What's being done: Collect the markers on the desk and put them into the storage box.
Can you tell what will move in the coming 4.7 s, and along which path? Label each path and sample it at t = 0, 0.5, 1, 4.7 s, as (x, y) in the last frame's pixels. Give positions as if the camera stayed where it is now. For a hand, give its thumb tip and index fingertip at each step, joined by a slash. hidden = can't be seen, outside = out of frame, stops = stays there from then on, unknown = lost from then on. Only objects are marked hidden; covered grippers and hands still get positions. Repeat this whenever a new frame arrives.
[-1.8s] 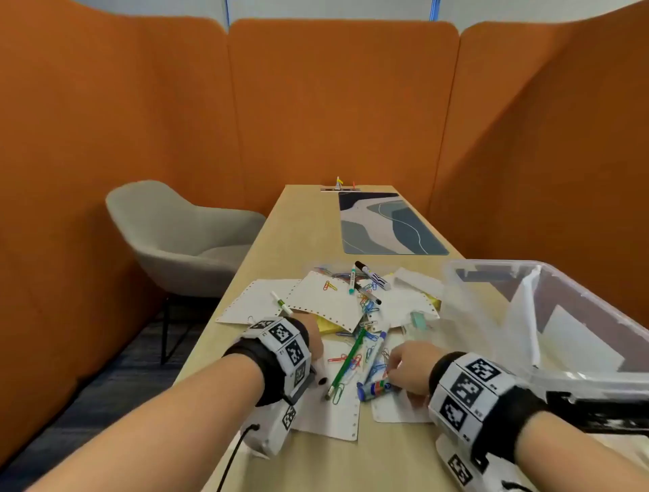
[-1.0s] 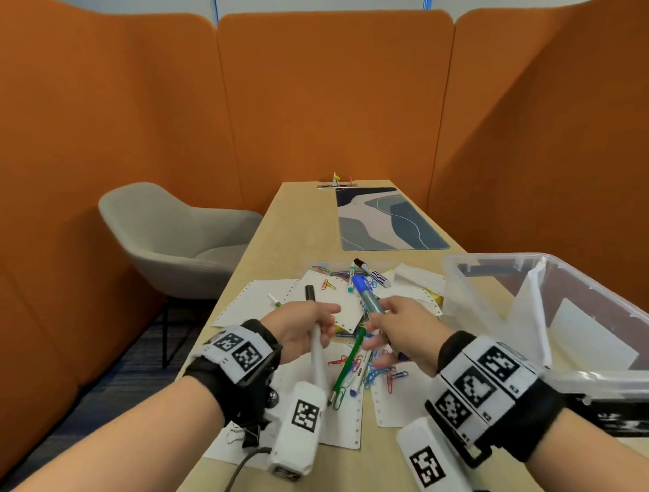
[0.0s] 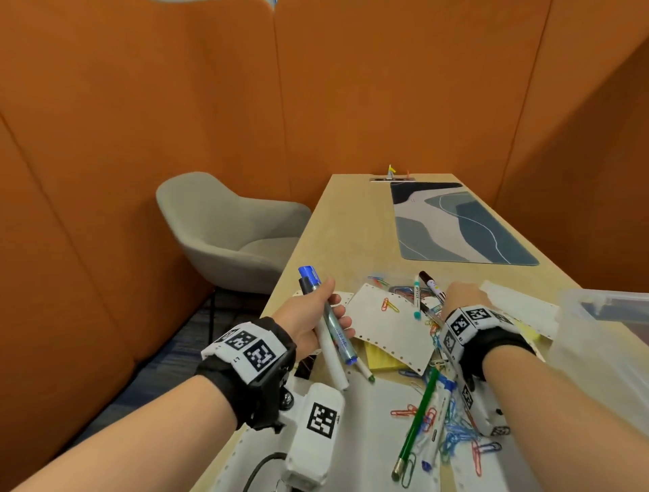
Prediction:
white marker with black cap: (326, 338) (367, 331) (432, 294) outside
blue-capped marker: (329, 317) (379, 310) (484, 296) hidden
black-capped marker with printed label: (433, 286) (460, 308) (528, 262) outside
left hand: (337, 280)/(339, 303) (412, 295)/(397, 312) (535, 239)/(521, 269) unknown
right hand: (432, 304)/(445, 316) (496, 300)/(498, 317) (587, 292)/(581, 317) unknown

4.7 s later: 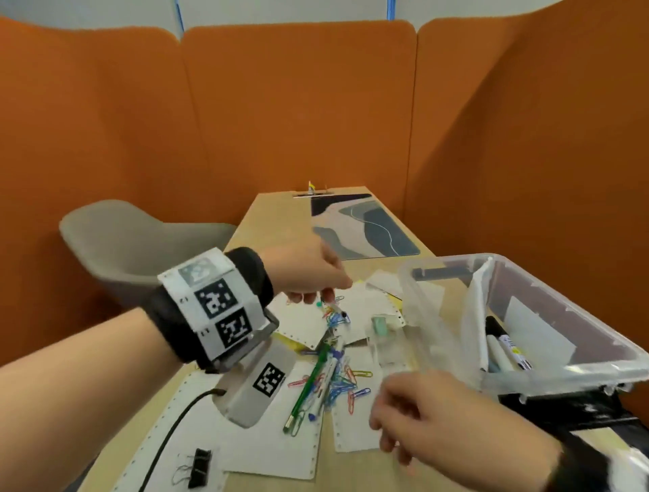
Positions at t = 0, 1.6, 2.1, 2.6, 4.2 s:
white pen with green band: hidden (316, 272) (320, 279) (305, 275) (307, 287)
white pen with teal band: hidden hidden hidden (323, 289) (349, 289)
white pen with blue band: (324, 385) (353, 344) (363, 347) (351, 344) (361, 299)

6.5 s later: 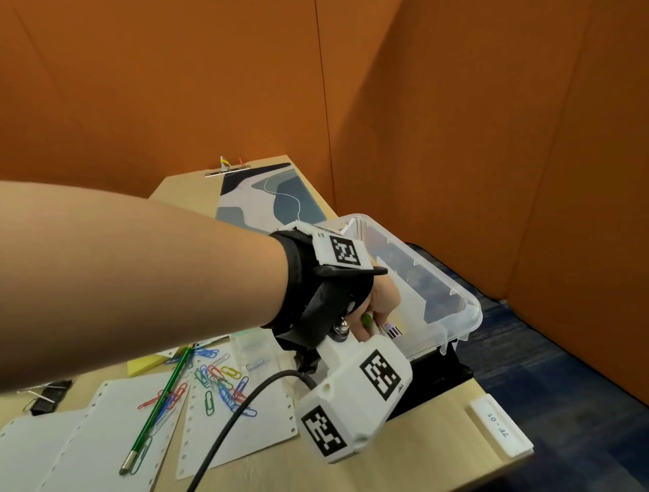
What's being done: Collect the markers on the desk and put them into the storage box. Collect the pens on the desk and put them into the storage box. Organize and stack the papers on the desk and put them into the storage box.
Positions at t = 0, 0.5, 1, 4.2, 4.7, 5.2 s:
green pencil: (158, 408) (158, 408) (158, 408) hidden (396, 328) (396, 328)

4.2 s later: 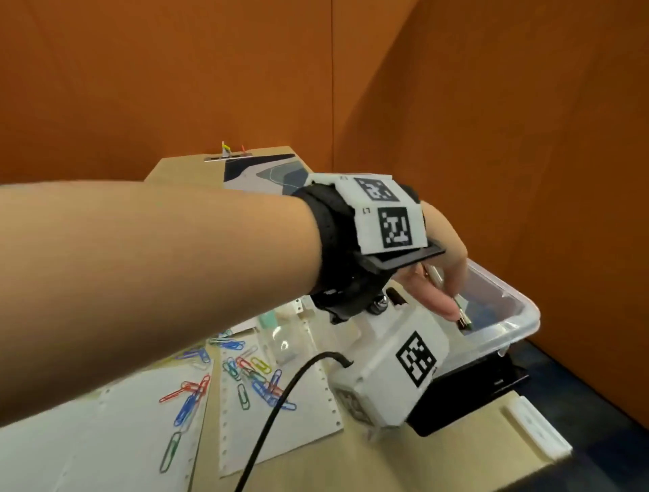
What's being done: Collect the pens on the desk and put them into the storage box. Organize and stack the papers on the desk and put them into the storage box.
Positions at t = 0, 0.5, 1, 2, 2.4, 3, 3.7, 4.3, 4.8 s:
white perforated sheet: (276, 398) (276, 398) (276, 398) (281, 379) (232, 370) (227, 330) (249, 304) (228, 286) hidden
white perforated sheet: (137, 431) (137, 431) (137, 431) (152, 443) (165, 441) (182, 431) (46, 311) (106, 300) (191, 341)
white perforated sheet: (41, 456) (41, 456) (41, 456) (41, 456) (41, 456) (41, 456) (41, 456) (41, 456) (83, 486)
stack of white perforated sheets: hidden hidden hidden hidden hidden hidden hidden (108, 301) (189, 338)

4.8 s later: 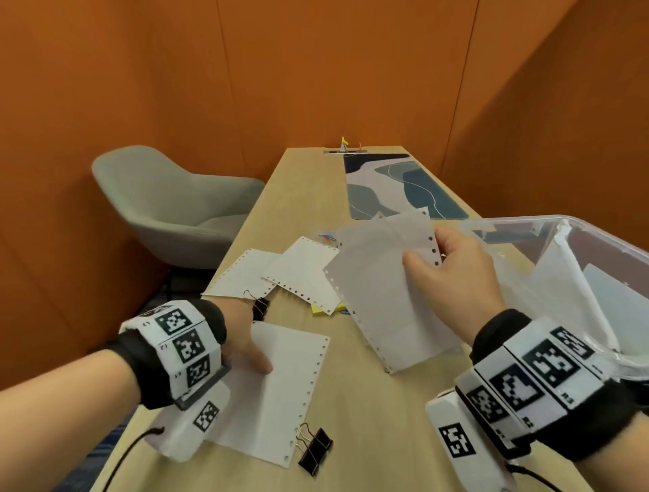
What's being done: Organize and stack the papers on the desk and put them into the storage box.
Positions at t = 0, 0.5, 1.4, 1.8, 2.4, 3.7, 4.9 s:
white perforated sheet: (266, 391) (283, 400) (356, 254) (415, 252) (425, 254) hidden hidden
white perforated sheet: (304, 272) (304, 272) (320, 267) (326, 266) (344, 225) (407, 277) (387, 292)
white perforated sheet: (243, 276) (243, 276) (243, 276) (243, 276) hidden (268, 261) (260, 283)
stack of white perforated sheets: (393, 291) (393, 295) (367, 253) (418, 259) (423, 264) (410, 280) (391, 297)
left hand: (275, 368)/(240, 349) (292, 376)/(269, 345) (344, 232)/(350, 222) (356, 294)/(328, 263) (337, 193)/(339, 205) (292, 290)/(298, 276) (252, 266)/(237, 265)
right hand: (403, 244)/(397, 234) (426, 255)/(430, 228) (402, 216)/(404, 206) (440, 256)/(444, 220) (441, 258)/(478, 176) (427, 262)/(421, 211) (412, 289)/(439, 224)

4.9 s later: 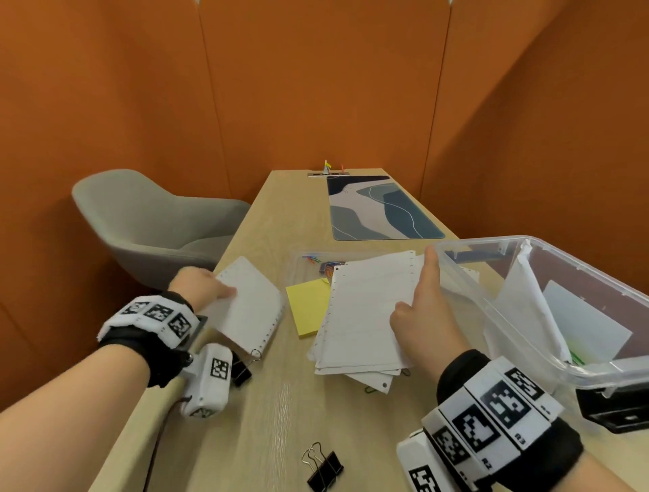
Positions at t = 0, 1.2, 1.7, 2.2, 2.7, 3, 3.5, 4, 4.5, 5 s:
white perforated sheet: (243, 306) (264, 239) (272, 245) (296, 253) hidden hidden hidden hidden hidden hidden
white perforated sheet: hidden (370, 287) (367, 282) (365, 245) (324, 234) hidden hidden hidden hidden hidden
white perforated sheet: hidden (405, 252) (405, 252) (405, 252) (405, 252) (405, 252) (405, 254) (380, 246) (324, 229) hidden
stack of white perforated sheets: (370, 318) (274, 244) (281, 251) (302, 259) (324, 237) (288, 226) (286, 233) (297, 245) (337, 243) (333, 301)
left hand: (235, 290)/(220, 289) (255, 236)/(258, 240) (264, 242)/(266, 246) (290, 248)/(299, 248) (303, 229)/(306, 224) (268, 222)/(268, 218) (263, 229)/(263, 225) (276, 240)/(274, 231) (312, 240)/(321, 227) (312, 287)/(315, 263)
right hand: (389, 309)/(412, 247) (388, 291)/(403, 283) (388, 284)/(397, 283) (383, 235)/(398, 227) (376, 226)/(371, 242) (391, 268)/(390, 273) (393, 273)/(402, 268) (398, 253)/(400, 251) (378, 181)/(367, 187) (361, 254)/(356, 248)

